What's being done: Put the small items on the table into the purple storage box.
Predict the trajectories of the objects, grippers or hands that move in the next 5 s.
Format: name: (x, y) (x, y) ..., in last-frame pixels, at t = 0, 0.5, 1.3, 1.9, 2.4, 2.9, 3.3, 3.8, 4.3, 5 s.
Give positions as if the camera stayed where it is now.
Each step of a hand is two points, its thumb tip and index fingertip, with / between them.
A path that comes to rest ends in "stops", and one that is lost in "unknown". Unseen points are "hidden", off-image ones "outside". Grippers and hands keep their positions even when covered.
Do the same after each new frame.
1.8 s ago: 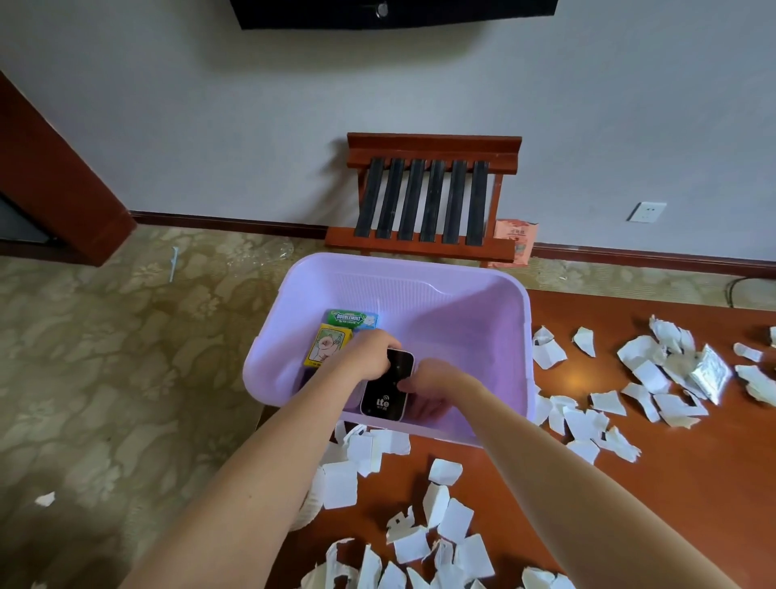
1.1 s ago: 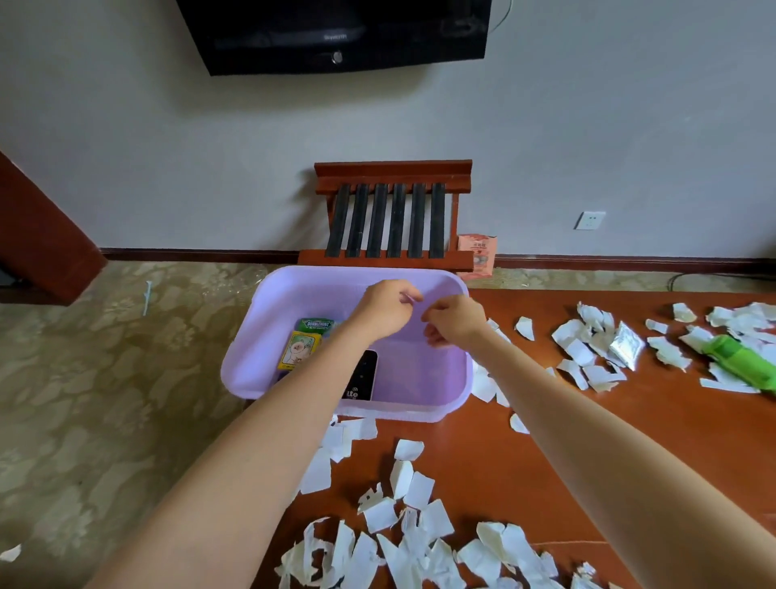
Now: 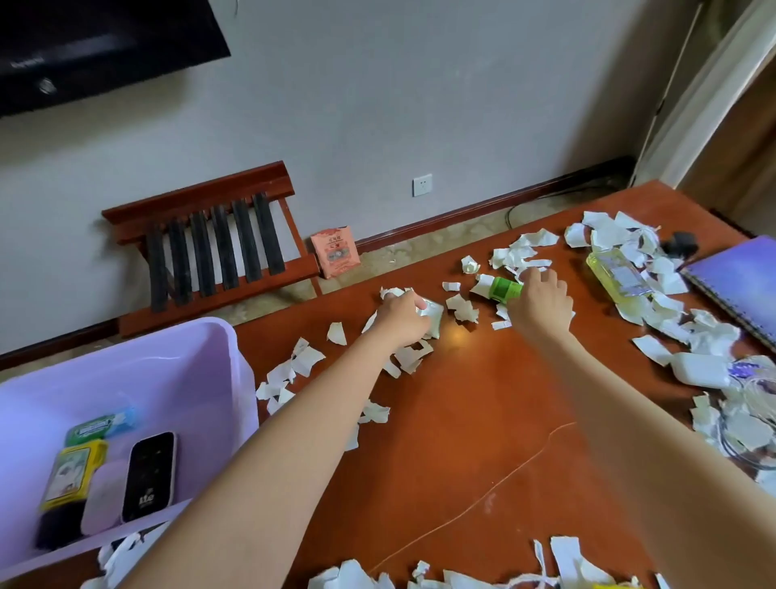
green spray bottle: (508, 291) (503, 297) (500, 307) (417, 287) (208, 344) (141, 415) (171, 430) (178, 459) (169, 472) (174, 449)
silver foil packet: (429, 317) (444, 323) (462, 311) (377, 320) (187, 358) (76, 431) (124, 438) (145, 431) (132, 432) (129, 438)
left hand: (421, 313)/(423, 302) (432, 319)/(415, 305) (460, 323)/(442, 299) (357, 313)/(361, 312) (149, 350)/(165, 350) (32, 447)/(58, 439) (83, 453)/(103, 444) (112, 452)/(122, 441) (111, 448)/(119, 450) (88, 459)/(118, 443)
right hand: (524, 299)/(528, 273) (519, 308)/(523, 287) (498, 326)/(514, 305) (405, 302)/(429, 282) (219, 353)/(226, 335) (162, 431)/(179, 408) (196, 434)/(203, 420) (173, 450)/(189, 430) (156, 448)/(169, 433) (179, 425)/(182, 451)

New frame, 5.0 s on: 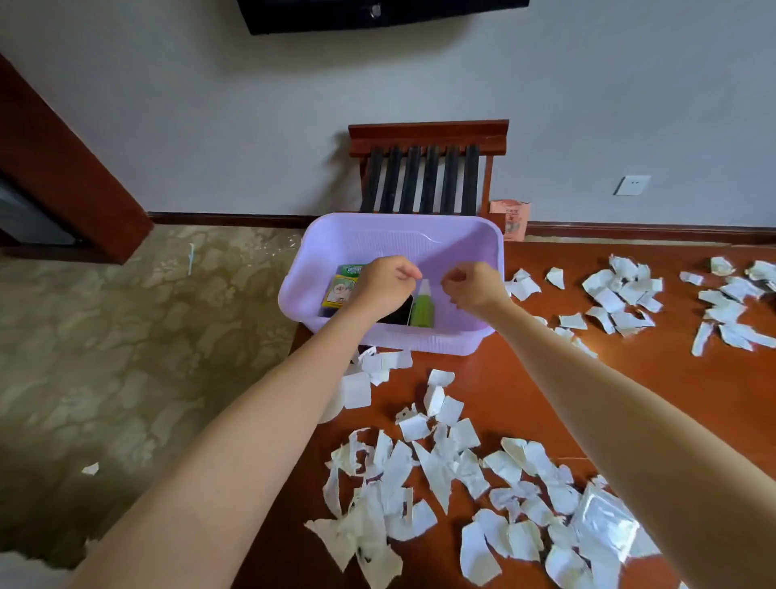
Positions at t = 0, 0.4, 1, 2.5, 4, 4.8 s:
silver foil packet: (605, 522) (605, 522) (605, 522) (541, 388) (306, 291) (377, 281)
small yellow box: hidden hidden outside (650, 391) (341, 282) (340, 278)
left hand: (407, 275)/(420, 276) (467, 330)/(479, 331) (576, 492)/(587, 476) (563, 389)/(541, 371) (299, 301)/(287, 269) (331, 293)/(337, 282)
right hand: (454, 283)/(454, 301) (536, 345)/(512, 342) (651, 482)/(612, 460) (619, 351)/(608, 348) (354, 287)/(355, 289) (381, 277)/(388, 276)

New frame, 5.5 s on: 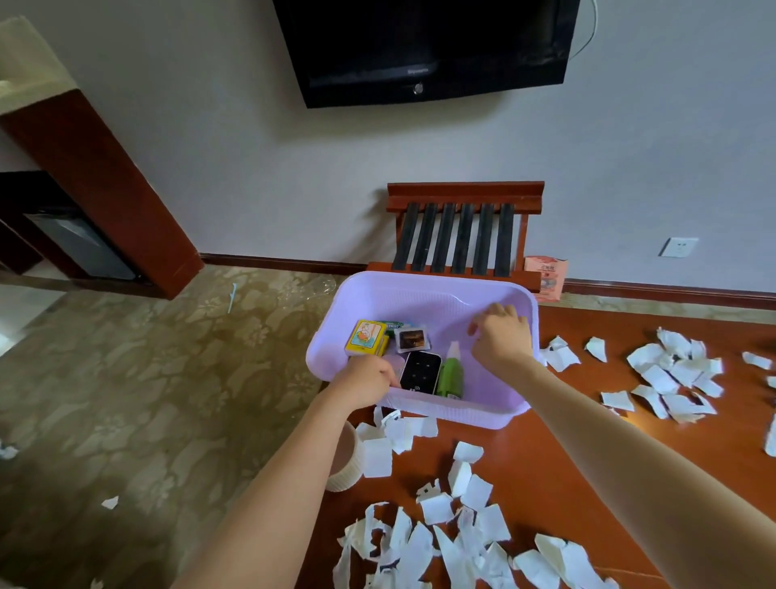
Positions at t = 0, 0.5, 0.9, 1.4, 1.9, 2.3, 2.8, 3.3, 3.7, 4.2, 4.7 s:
left hand: (381, 371)/(400, 385) (388, 379)/(408, 396) (529, 367)/(555, 385) outside outside outside outside outside outside outside outside
right hand: (483, 335)/(472, 324) (524, 376)/(511, 335) (608, 389)/(589, 379) outside outside outside outside outside outside outside outside

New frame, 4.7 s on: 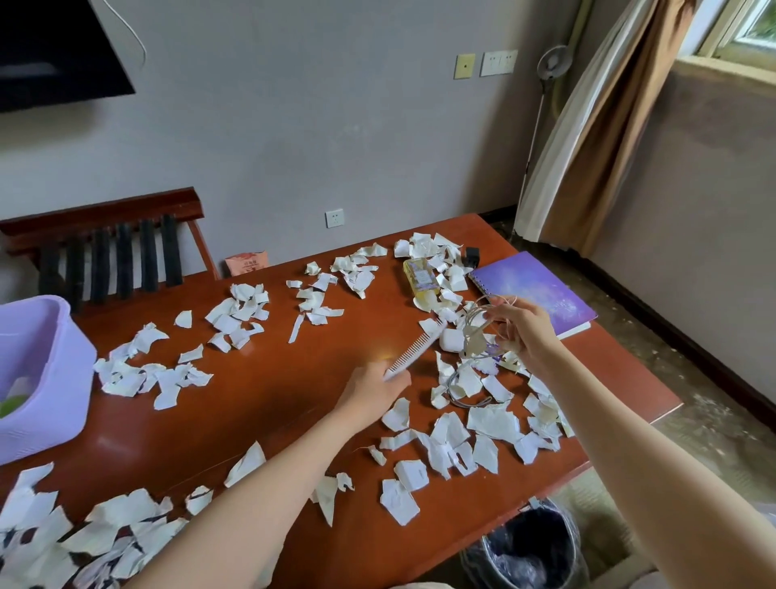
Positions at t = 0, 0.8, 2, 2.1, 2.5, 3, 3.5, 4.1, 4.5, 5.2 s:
white comb: (404, 361) (370, 337) (355, 364) (351, 365) (348, 366) (278, 350) (57, 371) outside outside outside
coiled white cable: (487, 325) (413, 336) (391, 361) (391, 362) (390, 355) (323, 335) (156, 329) outside outside outside
left hand: (409, 367)/(405, 374) (404, 343)/(382, 339) (376, 386)/(375, 371) (372, 389)/(371, 367) (365, 360)/(359, 362) (276, 348)/(291, 374) (61, 358)/(107, 358) outside outside outside
right hand: (488, 314)/(486, 305) (417, 312)/(412, 313) (394, 343)/(390, 346) (398, 344)/(392, 347) (398, 331)/(389, 339) (331, 311)/(322, 320) (143, 304)/(139, 314) outside outside outside

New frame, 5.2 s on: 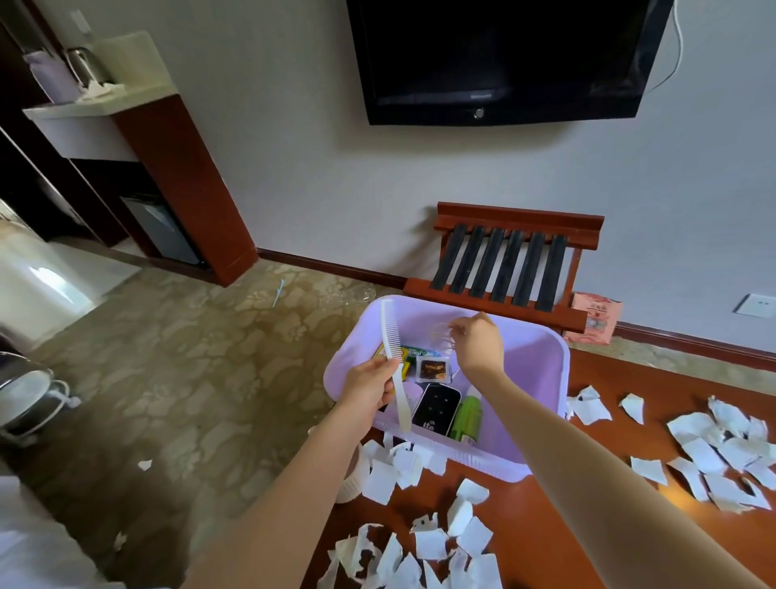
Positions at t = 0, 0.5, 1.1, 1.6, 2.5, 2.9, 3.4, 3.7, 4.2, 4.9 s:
white comb: (395, 363) (424, 361) (450, 374) hidden hidden hidden hidden hidden hidden hidden
coiled white cable: (446, 340) (450, 361) (461, 371) stops
left hand: (394, 361)/(397, 368) (426, 364)/(429, 364) (454, 386)/(463, 379) (456, 386)/(471, 387) (698, 431)/(719, 431) outside outside outside outside outside
right hand: (463, 328)/(451, 332) (473, 357)/(455, 339) (525, 358)/(511, 357) (497, 358)/(499, 360) outside outside outside outside outside outside

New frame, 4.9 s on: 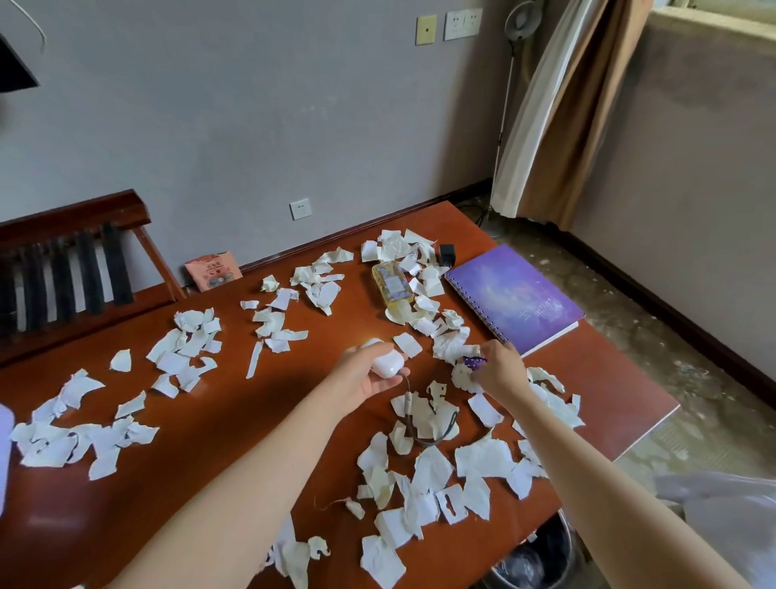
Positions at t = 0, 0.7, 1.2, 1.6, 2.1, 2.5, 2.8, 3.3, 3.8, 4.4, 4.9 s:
white charger with grey cord: (387, 362) (350, 328) (214, 355) outside outside outside outside outside outside outside outside
purple and white hair clip: (470, 366) (448, 359) (339, 364) (187, 391) outside outside outside outside outside outside outside
left hand: (398, 346)/(389, 345) (359, 303)/(358, 307) (218, 327)/(228, 328) outside/(18, 386) outside outside outside outside outside outside outside
right hand: (478, 374)/(482, 352) (437, 351)/(444, 351) (322, 356)/(327, 354) (165, 385)/(169, 380) outside outside outside outside outside outside outside

